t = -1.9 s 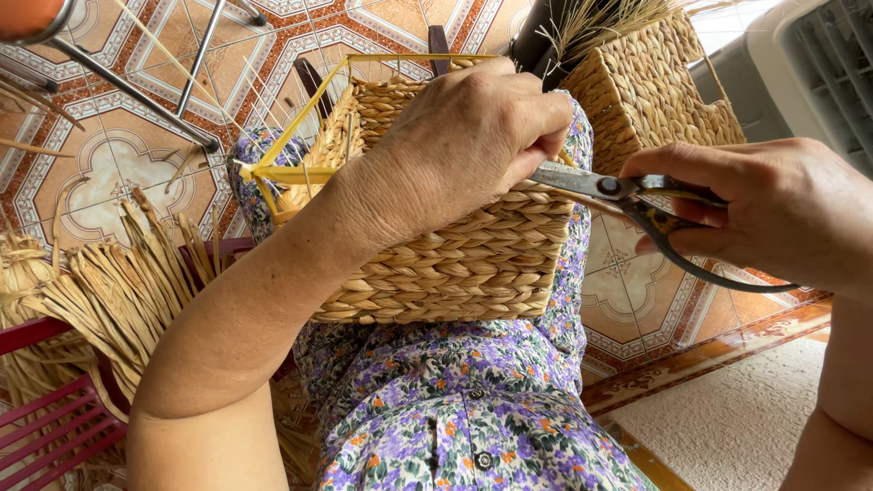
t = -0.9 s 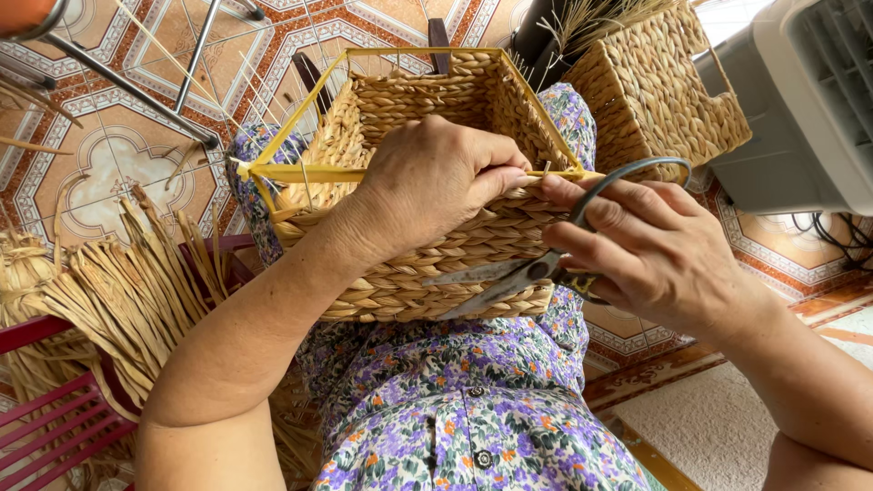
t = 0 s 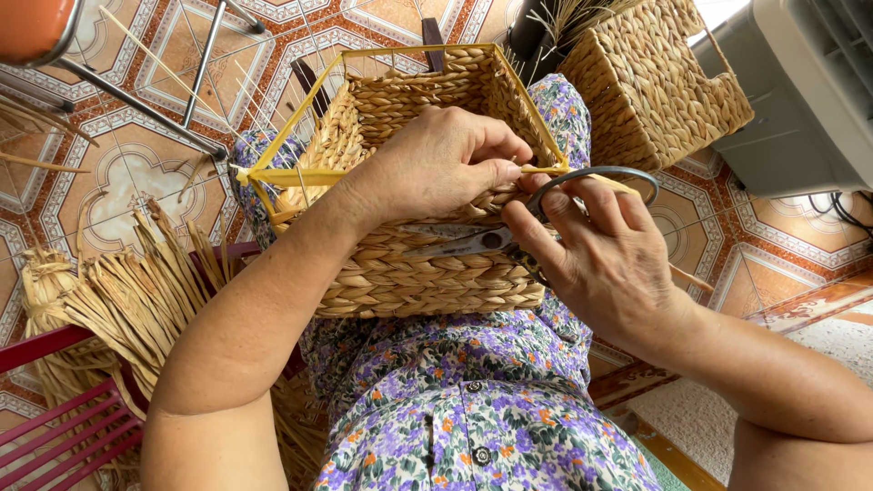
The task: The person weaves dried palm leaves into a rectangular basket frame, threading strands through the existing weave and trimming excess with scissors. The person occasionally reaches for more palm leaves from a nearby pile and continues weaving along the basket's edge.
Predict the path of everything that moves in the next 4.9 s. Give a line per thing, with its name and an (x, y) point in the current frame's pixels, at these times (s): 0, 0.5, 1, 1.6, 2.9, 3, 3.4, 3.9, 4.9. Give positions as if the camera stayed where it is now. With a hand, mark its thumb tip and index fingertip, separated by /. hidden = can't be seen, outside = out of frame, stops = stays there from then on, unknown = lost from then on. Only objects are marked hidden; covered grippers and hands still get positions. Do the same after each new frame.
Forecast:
woven basket with yellow wire frame: (416, 202) (409, 199) (421, 193) (411, 196) (448, 151) (445, 135) (432, 144) (442, 148) (458, 143)
metal scissors: (505, 239) (689, 202) (681, 105) (687, 127) stops
left hand: (514, 169)/(522, 156) (529, 167)/(529, 164) (530, 182)/(538, 166) (529, 173)/(576, 128) (247, 147)/(246, 130) (243, 153)/(233, 128) (268, 169)/(258, 166) (274, 153)/(265, 152) (155, 331)/(138, 335)
right hand: (546, 242)/(508, 204) (642, 197)/(693, 144) (674, 132)/(700, 106) (600, 230)/(609, 216) (579, 144)/(576, 144) (577, 134)/(576, 127) (443, 176)/(428, 171) (273, 174)/(264, 164) (466, 166)/(462, 170)

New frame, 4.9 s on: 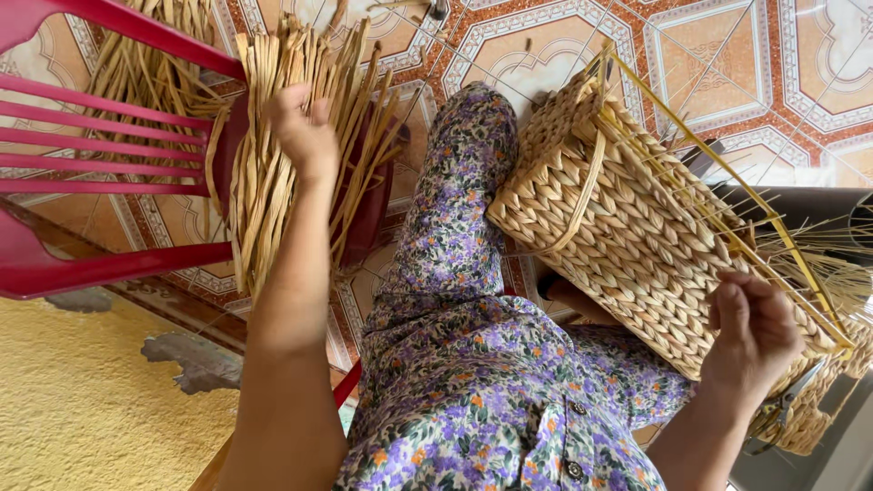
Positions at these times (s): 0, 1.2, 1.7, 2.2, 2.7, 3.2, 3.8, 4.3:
long dried palm leaf strip: hidden (289, 104) (266, 97) (326, 108) (746, 343) (744, 312) (742, 268) (724, 256)
left hand: (321, 87)/(310, 75) (288, 84)/(283, 79) (253, 26)/(254, 24) outside (637, 205)/(651, 187) (641, 130)/(639, 121) (625, 142)/(630, 133) (653, 127)/(649, 113)
right hand: (730, 283)/(724, 282) (670, 288)/(669, 278) (668, 282)/(668, 271) (698, 263)/(707, 237) outside (776, 316)/(788, 319) (648, 147)/(666, 132) (605, 202)/(637, 200)

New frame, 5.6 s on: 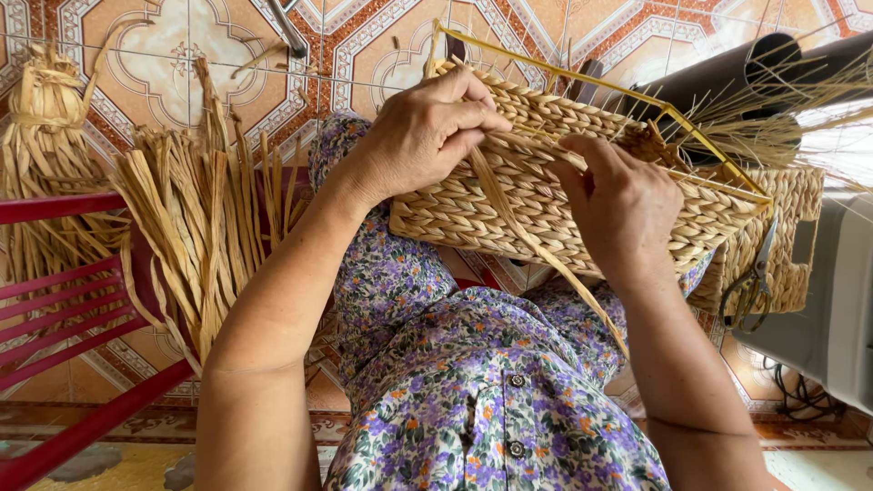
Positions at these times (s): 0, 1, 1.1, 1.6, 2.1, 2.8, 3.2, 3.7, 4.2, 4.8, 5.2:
long dried palm leaf strip: (548, 255) (652, 207) (634, 142) (577, 187) (534, 177) (569, 297) (560, 242) (543, 268) (550, 272) (549, 266) (733, 212)
left hand: (488, 141)/(495, 137) (499, 129)/(491, 126) (496, 118)/(485, 116) (498, 128)/(496, 118) (504, 145)/(504, 138) (497, 132)/(496, 127) (514, 131)/(507, 129) (518, 132)/(511, 133) (527, 140)/(532, 136) (522, 131)/(514, 125) (535, 132)/(523, 136)
right hand: (550, 169)/(570, 159) (543, 164)/(549, 143) (528, 173)/(530, 157) (491, 152)/(495, 142) (513, 185)/(544, 152) (520, 213)/(521, 200) (573, 185)/(574, 158) (535, 172)/(554, 148) (607, 200)/(602, 200) (519, 199)/(530, 169) (605, 167)/(616, 153)

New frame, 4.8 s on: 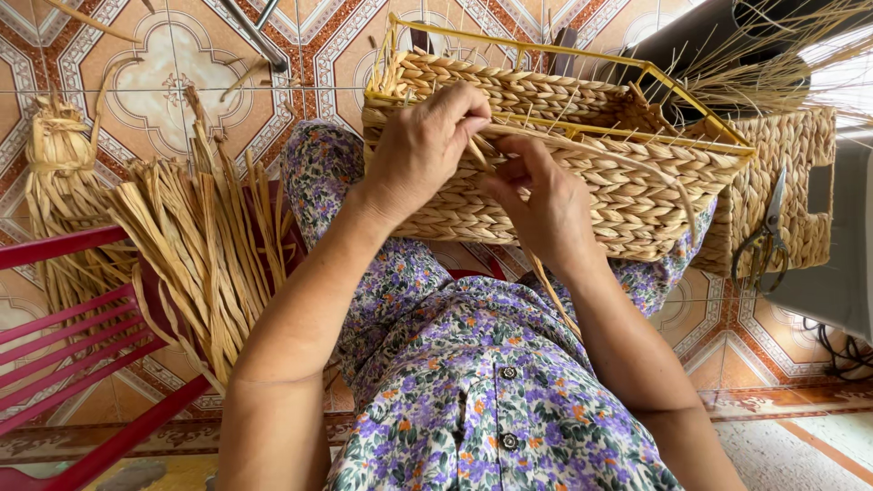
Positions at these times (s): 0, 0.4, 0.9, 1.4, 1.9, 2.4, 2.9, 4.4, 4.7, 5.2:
long dried palm leaf strip: (532, 252) (708, 177) (617, 253) (668, 141) (592, 172) (639, 190) (672, 204) (699, 138) (657, 66) (734, 164)
left hand: (488, 118)/(479, 113) (503, 117)/(491, 123) (490, 116)/(491, 115) (502, 127)/(499, 131) (502, 147)/(499, 126) (503, 138)/(497, 132) (515, 127)/(509, 126) (536, 128)/(527, 130) (527, 131)/(520, 132) (549, 160)/(555, 147)
right hand: (494, 187)/(502, 155) (565, 146)/(573, 130) (510, 141)/(517, 133) (594, 160)/(606, 142) (597, 178)/(628, 180) (536, 219)/(551, 204) (559, 168)/(561, 148) (587, 176)/(588, 167) (547, 148)/(557, 145) (598, 175)/(624, 167)

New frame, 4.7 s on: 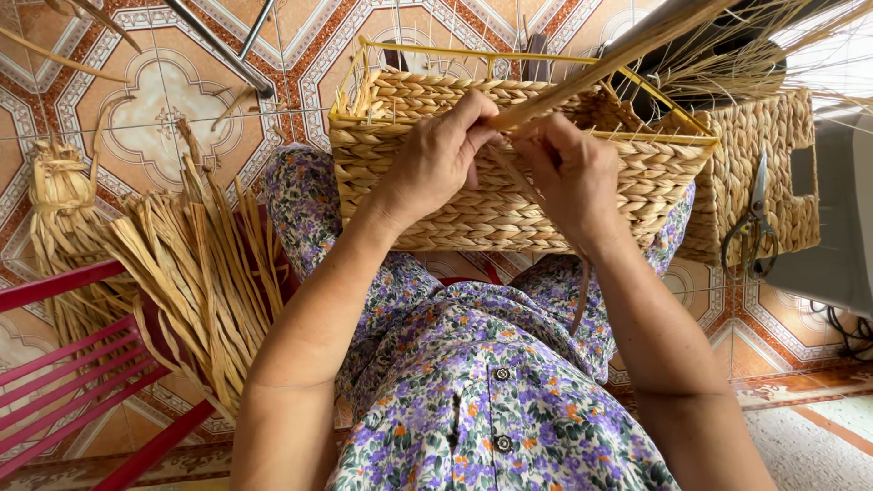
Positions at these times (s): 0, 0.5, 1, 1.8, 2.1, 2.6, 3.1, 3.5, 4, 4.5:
woven basket with yellow wire frame: (513, 155) (507, 155) (510, 157) (506, 159) (509, 156) (508, 157) (504, 157) (499, 155) stops
long dried palm leaf strip: (614, 57) (698, 146) (599, 177) (633, 187) (675, 193) (607, 183) (555, 165) (601, 197) (605, 219) (602, 229)
left hand: (497, 130)/(490, 132) (520, 157)/(525, 144) (498, 145)/(494, 117) (490, 172)/(511, 162) (492, 172)/(511, 162) (493, 175)/(499, 164) (497, 153)/(497, 137) (491, 131)/(490, 93) (543, 116)/(543, 116) (576, 142)/(570, 134)
right hand: (518, 146)/(527, 142) (570, 167)/(596, 158) (604, 181)/(620, 181) (580, 161)/(573, 158) (537, 159)/(527, 154) (507, 117)/(500, 118) (563, 48)/(577, 40) (543, 119)/(531, 117) (578, 119)/(563, 119) (574, 109)/(556, 113)

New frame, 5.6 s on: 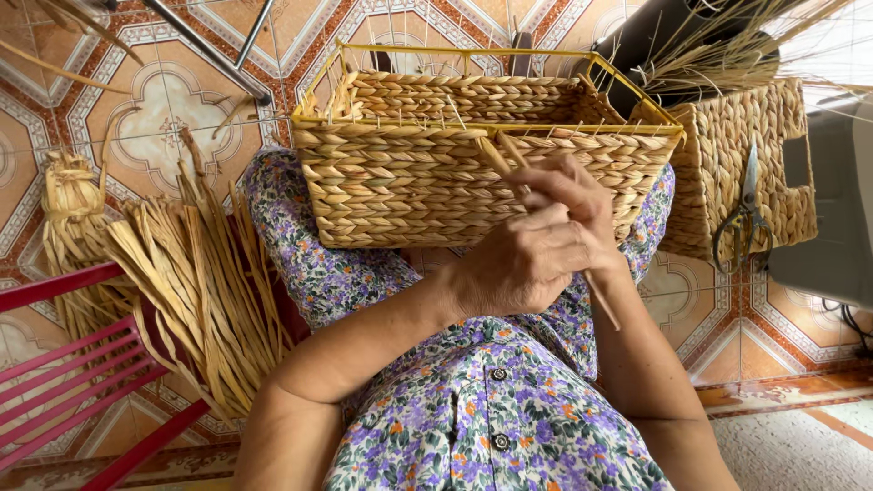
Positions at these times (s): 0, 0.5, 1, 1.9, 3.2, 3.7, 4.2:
long dried palm leaf strip: (507, 172) (560, 198) (581, 165) hidden (592, 216) (564, 244) (564, 236)
left hand: (566, 250)/(593, 249) (506, 144)/(508, 134) (510, 123)/(510, 116) (535, 133)/(538, 137) (546, 135)/(542, 128) (548, 126)/(548, 127) (541, 128)/(548, 110)
right hand: (537, 189)/(530, 166) (580, 214)/(572, 199) (537, 137)/(541, 129) (570, 145)/(574, 148) (599, 150)/(592, 130) (571, 155)/(578, 136) (604, 165)/(622, 156)

